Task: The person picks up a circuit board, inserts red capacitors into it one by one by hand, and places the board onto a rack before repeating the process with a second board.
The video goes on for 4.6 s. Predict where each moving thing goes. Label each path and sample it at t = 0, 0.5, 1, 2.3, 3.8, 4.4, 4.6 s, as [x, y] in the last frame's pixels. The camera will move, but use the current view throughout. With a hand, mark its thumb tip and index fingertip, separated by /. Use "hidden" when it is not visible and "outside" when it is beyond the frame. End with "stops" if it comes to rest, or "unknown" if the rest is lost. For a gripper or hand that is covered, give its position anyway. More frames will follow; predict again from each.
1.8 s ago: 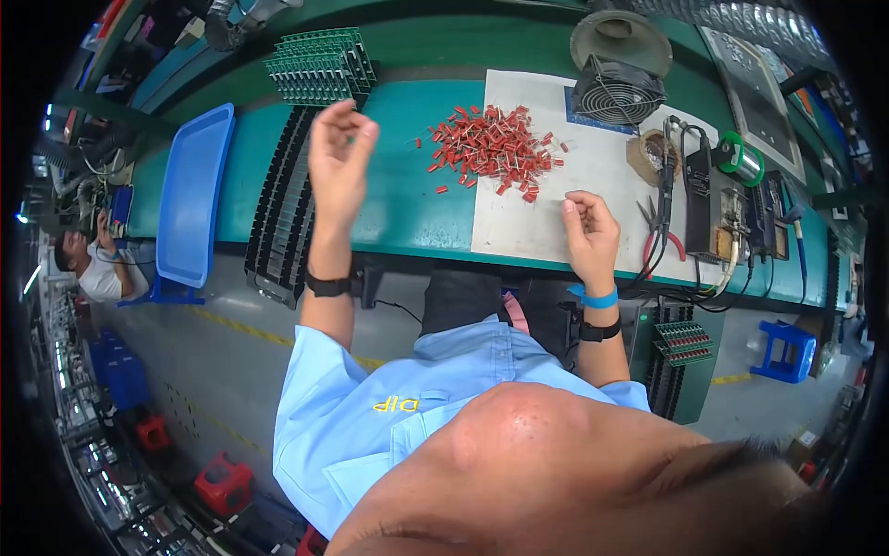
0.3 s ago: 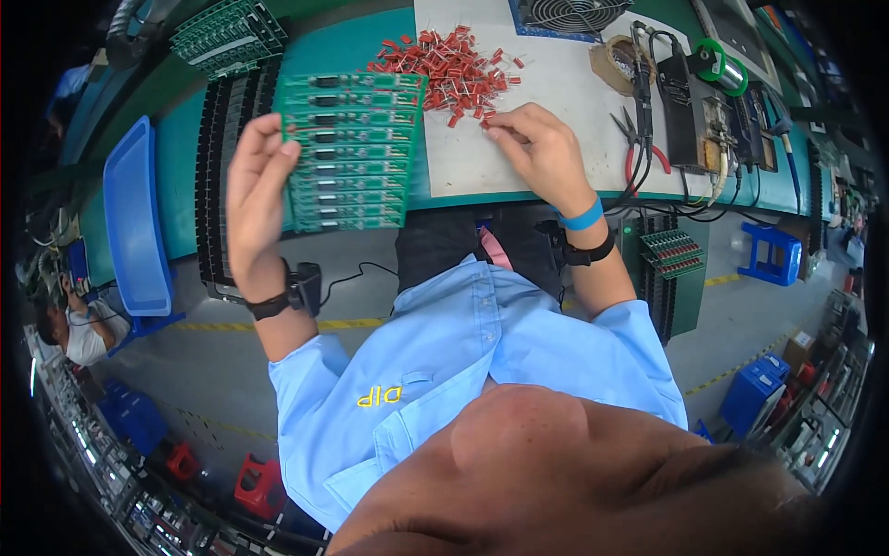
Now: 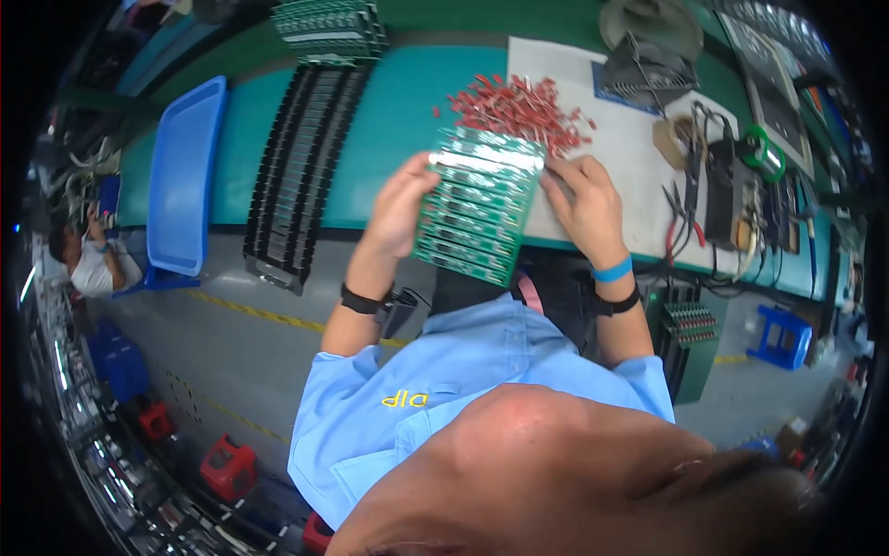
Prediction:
green circuit board panel: [479, 206] [528, 218] [556, 210] [561, 204] [523, 196] stops
left hand: [431, 174]/[443, 155] [493, 196]/[507, 175] [523, 203]/[534, 179] [505, 214]/[494, 197] [488, 190]/[479, 157] [491, 190]/[483, 160] unknown
right hand: [554, 181]/[554, 163] [601, 171]/[600, 169] [600, 202]/[602, 184] [629, 202]/[633, 193] [594, 218]/[594, 209] stops

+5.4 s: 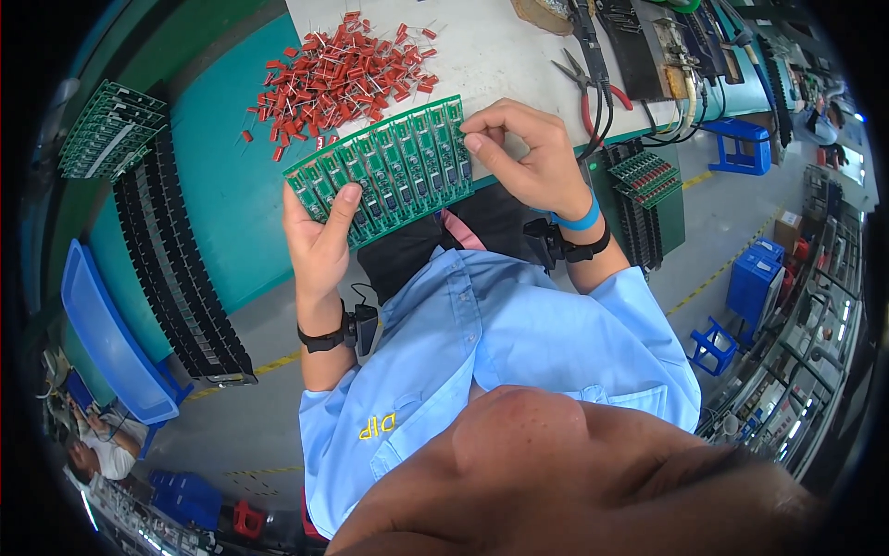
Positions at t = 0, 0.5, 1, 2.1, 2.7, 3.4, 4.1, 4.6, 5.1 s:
red capacitor: hidden hidden [455, 69] hidden hidden hidden [448, 142] hidden hidden
right hand: [472, 143]/[470, 132] [468, 96]/[467, 85] [460, 78]/[463, 69] [458, 143]/[458, 136] [460, 149]/[455, 141] [453, 131]/[456, 88] [471, 94]/[464, 81] [457, 140]/[446, 126] [446, 150]/[439, 139]

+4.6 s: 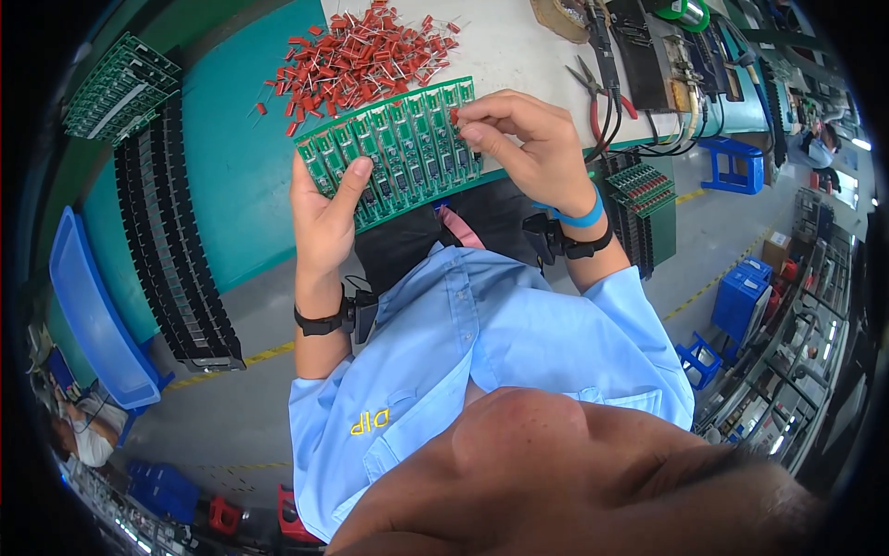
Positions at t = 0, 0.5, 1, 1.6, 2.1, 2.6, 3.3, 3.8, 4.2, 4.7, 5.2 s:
right hand: [474, 130]/[465, 115] [462, 139]/[457, 127] [461, 137]/[455, 128] [460, 136]/[449, 125] [456, 135]/[450, 125] [448, 133]/[453, 120] [464, 25]/[463, 16] [486, 33]/[491, 23] [458, 138]/[457, 112] [440, 144]/[439, 123] [437, 147]/[437, 125]

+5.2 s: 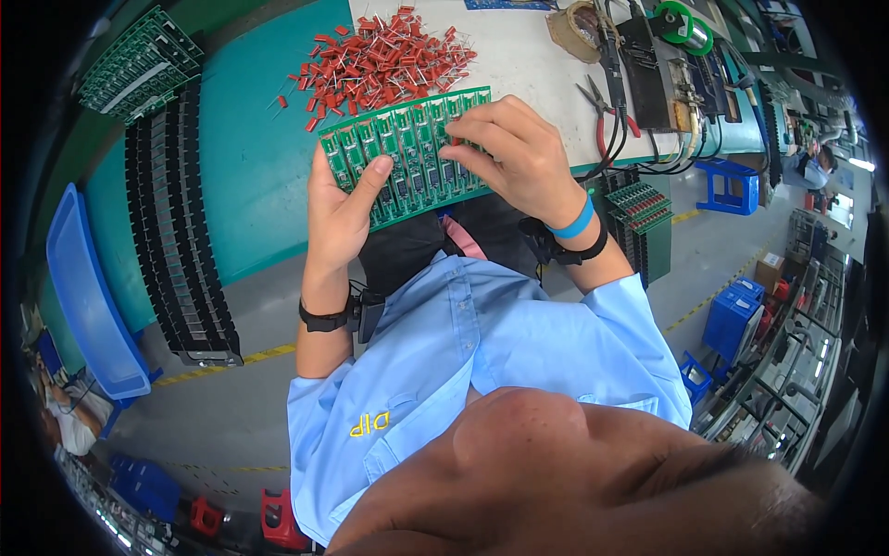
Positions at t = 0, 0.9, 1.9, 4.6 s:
green circuit board panel: [415, 161] [417, 166] [419, 167] [433, 159]
red capacitor: hidden hidden [484, 37] [455, 135]
right hand: [455, 153]/[457, 131] [467, 139]/[472, 102] [488, 46]/[486, 38] [476, 134]/[479, 121]

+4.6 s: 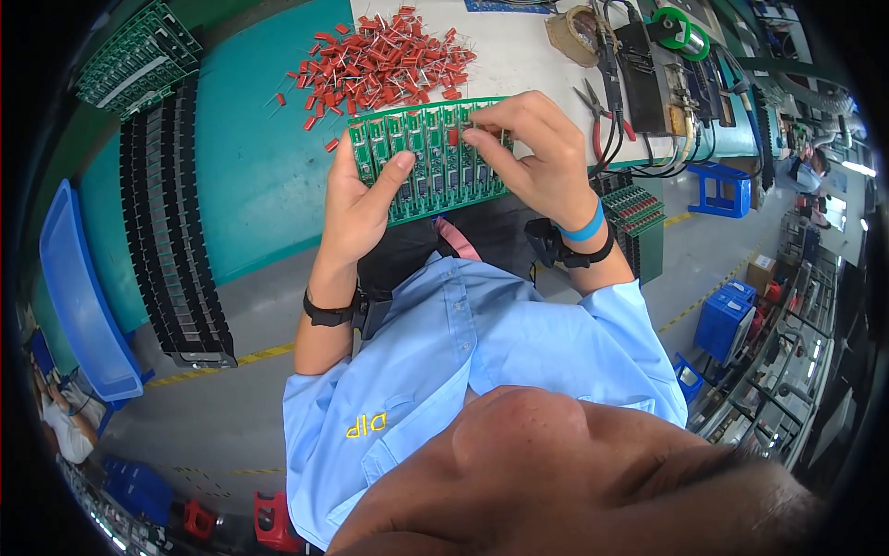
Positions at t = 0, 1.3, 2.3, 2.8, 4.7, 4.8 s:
red capacitor: hidden [445, 79] [517, 76] [513, 78] [443, 147] [444, 148]
right hand: [473, 136]/[477, 122] [471, 89]/[454, 77] [529, 83]/[517, 68] [526, 100]/[513, 74] [451, 159]/[447, 137] [452, 159]/[446, 137]

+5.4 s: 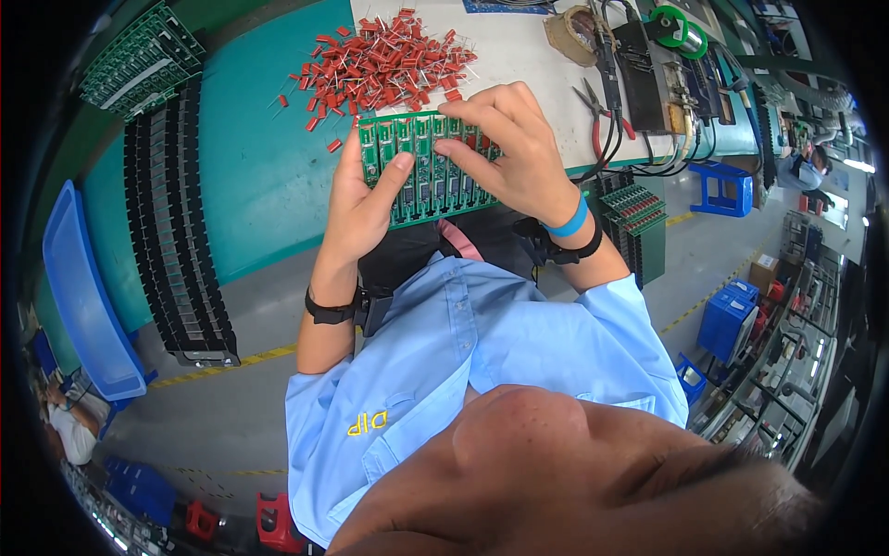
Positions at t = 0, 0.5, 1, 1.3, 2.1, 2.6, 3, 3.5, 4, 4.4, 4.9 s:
green circuit board panel: [436, 167] [449, 189] [451, 191] [446, 184] [437, 163] [438, 164] [439, 164] [441, 165] [442, 167] [440, 168] [457, 169]
red capacitor: [447, 162] [450, 174] [453, 177] [448, 167] hidden hidden hidden hidden hidden [446, 149] [464, 154]
red capacitor: hidden hidden [467, 95] [513, 69] [436, 162] [435, 163] [434, 159] [431, 155] [432, 151] [429, 150] [446, 153]
left hand: [405, 153]/[397, 115] [411, 175]/[409, 137] [413, 176]/[412, 138] [409, 169]/[406, 129] [389, 145]/[394, 123] [389, 144]/[396, 126] [391, 146]/[396, 126] [391, 147]/[399, 126] [395, 148]/[402, 123] [397, 148]/[401, 122] [419, 169]/[412, 140]
right hand: [452, 146]/[448, 111] [491, 102]/[488, 92] [469, 100]/[482, 95] [511, 90]/[509, 80] [451, 167]/[441, 156] [448, 166]/[441, 157] [446, 162]/[441, 154] [443, 162]/[440, 148] [442, 161]/[441, 147] [461, 123]/[464, 110] [481, 126]/[481, 124]

